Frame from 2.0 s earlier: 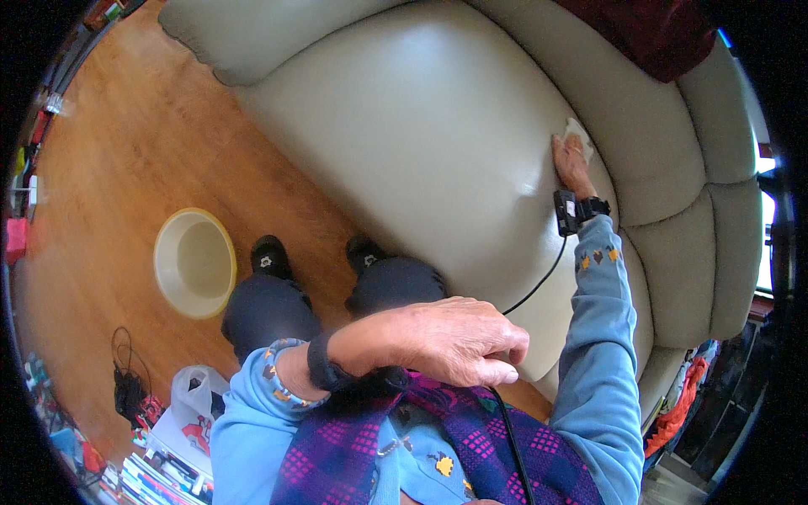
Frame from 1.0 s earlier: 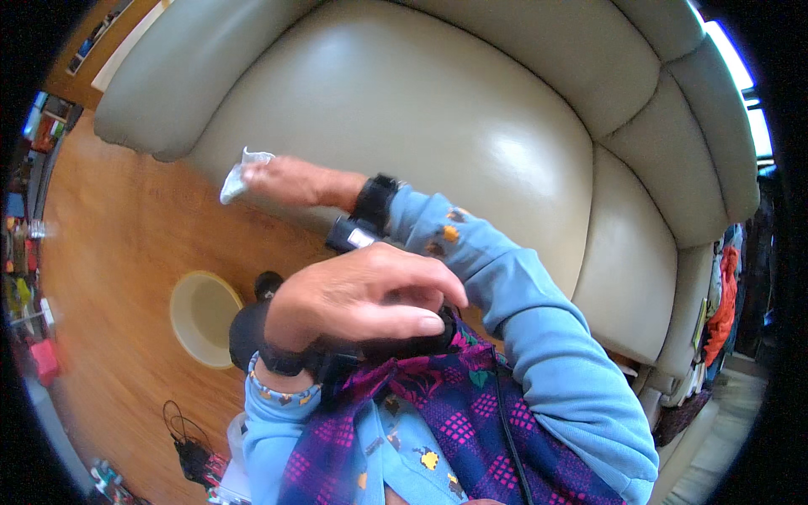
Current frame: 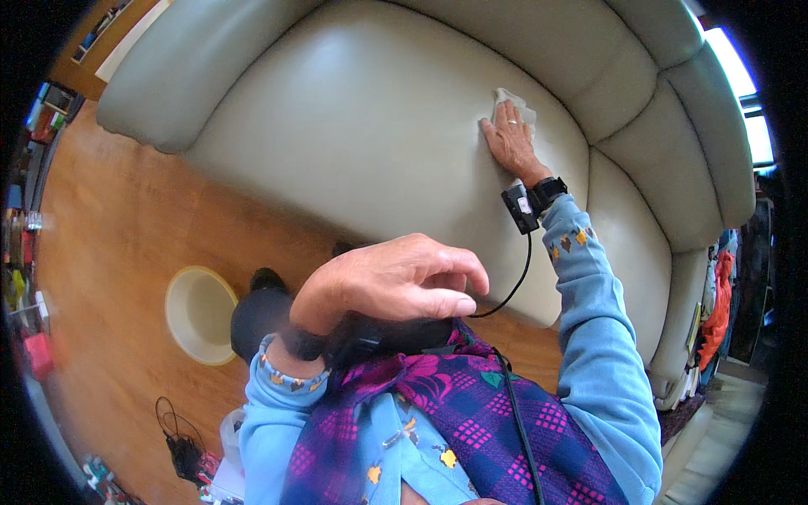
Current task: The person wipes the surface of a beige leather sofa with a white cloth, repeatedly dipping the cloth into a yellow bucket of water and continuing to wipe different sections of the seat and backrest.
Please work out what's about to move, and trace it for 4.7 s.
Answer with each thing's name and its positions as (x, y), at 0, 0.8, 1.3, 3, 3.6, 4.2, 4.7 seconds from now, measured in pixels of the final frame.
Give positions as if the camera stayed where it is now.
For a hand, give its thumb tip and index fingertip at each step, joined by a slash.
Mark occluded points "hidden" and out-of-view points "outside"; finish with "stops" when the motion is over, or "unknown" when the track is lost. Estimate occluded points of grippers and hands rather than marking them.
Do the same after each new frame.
white wiping cloth: (514, 110) (321, 128) (411, 81) (280, 92) (538, 87) (517, 82) (343, 67)
left hand: (471, 313)/(478, 292) (477, 313)/(489, 293) (442, 308)/(456, 282) (409, 334)/(414, 323) (406, 315)/(418, 300) (409, 320)/(425, 302) (410, 323)/(426, 303)
right hand: (482, 122)/(502, 103) (294, 190)/(296, 146) (468, 66)/(429, 71) (259, 147)/(266, 99) (563, 88)/(548, 89) (488, 97)/(510, 86) (318, 106)/(334, 69)

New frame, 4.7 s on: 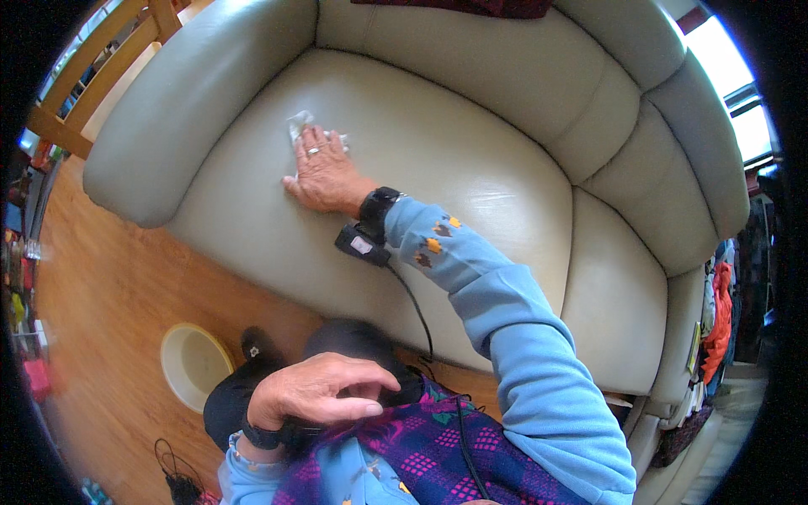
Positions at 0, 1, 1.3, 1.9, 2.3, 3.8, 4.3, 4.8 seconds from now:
white wiping cloth: (311, 134) (596, 76) (455, 25) (600, 70) (578, 83) (554, 61) (442, 44) (508, 87)
left hand: (378, 411)/(396, 388) (358, 355)/(373, 342) (364, 337)/(375, 323) (359, 331)/(373, 315) (356, 345)/(366, 329) (348, 246)/(349, 208) stops
right hand: (288, 179)/(302, 135) (575, 46)/(595, 57) (429, 31)/(448, 21) (574, 58)/(594, 49) (542, 58)/(573, 60) (501, 61)/(525, 44) (433, 86)/(423, 56) (495, 125)/(488, 93)

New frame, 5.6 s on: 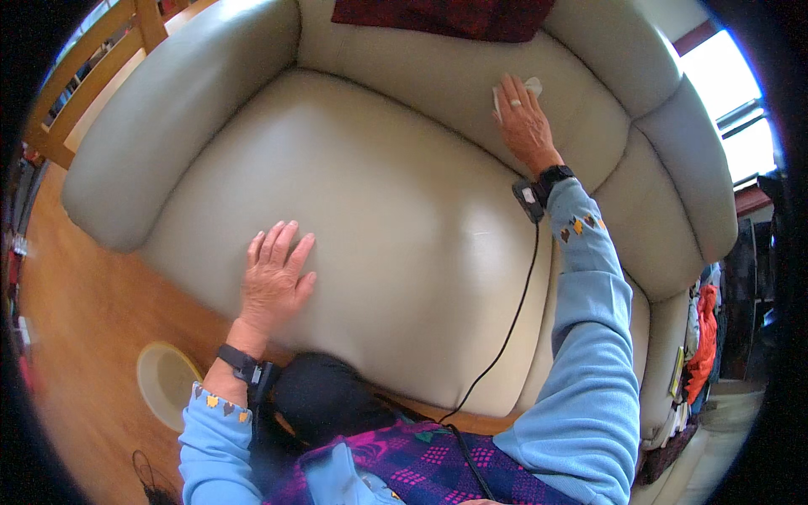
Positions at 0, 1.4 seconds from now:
white wiping cloth: (519, 96) (529, 111)
right hand: (498, 113)/(499, 90) (520, 93)/(530, 93)

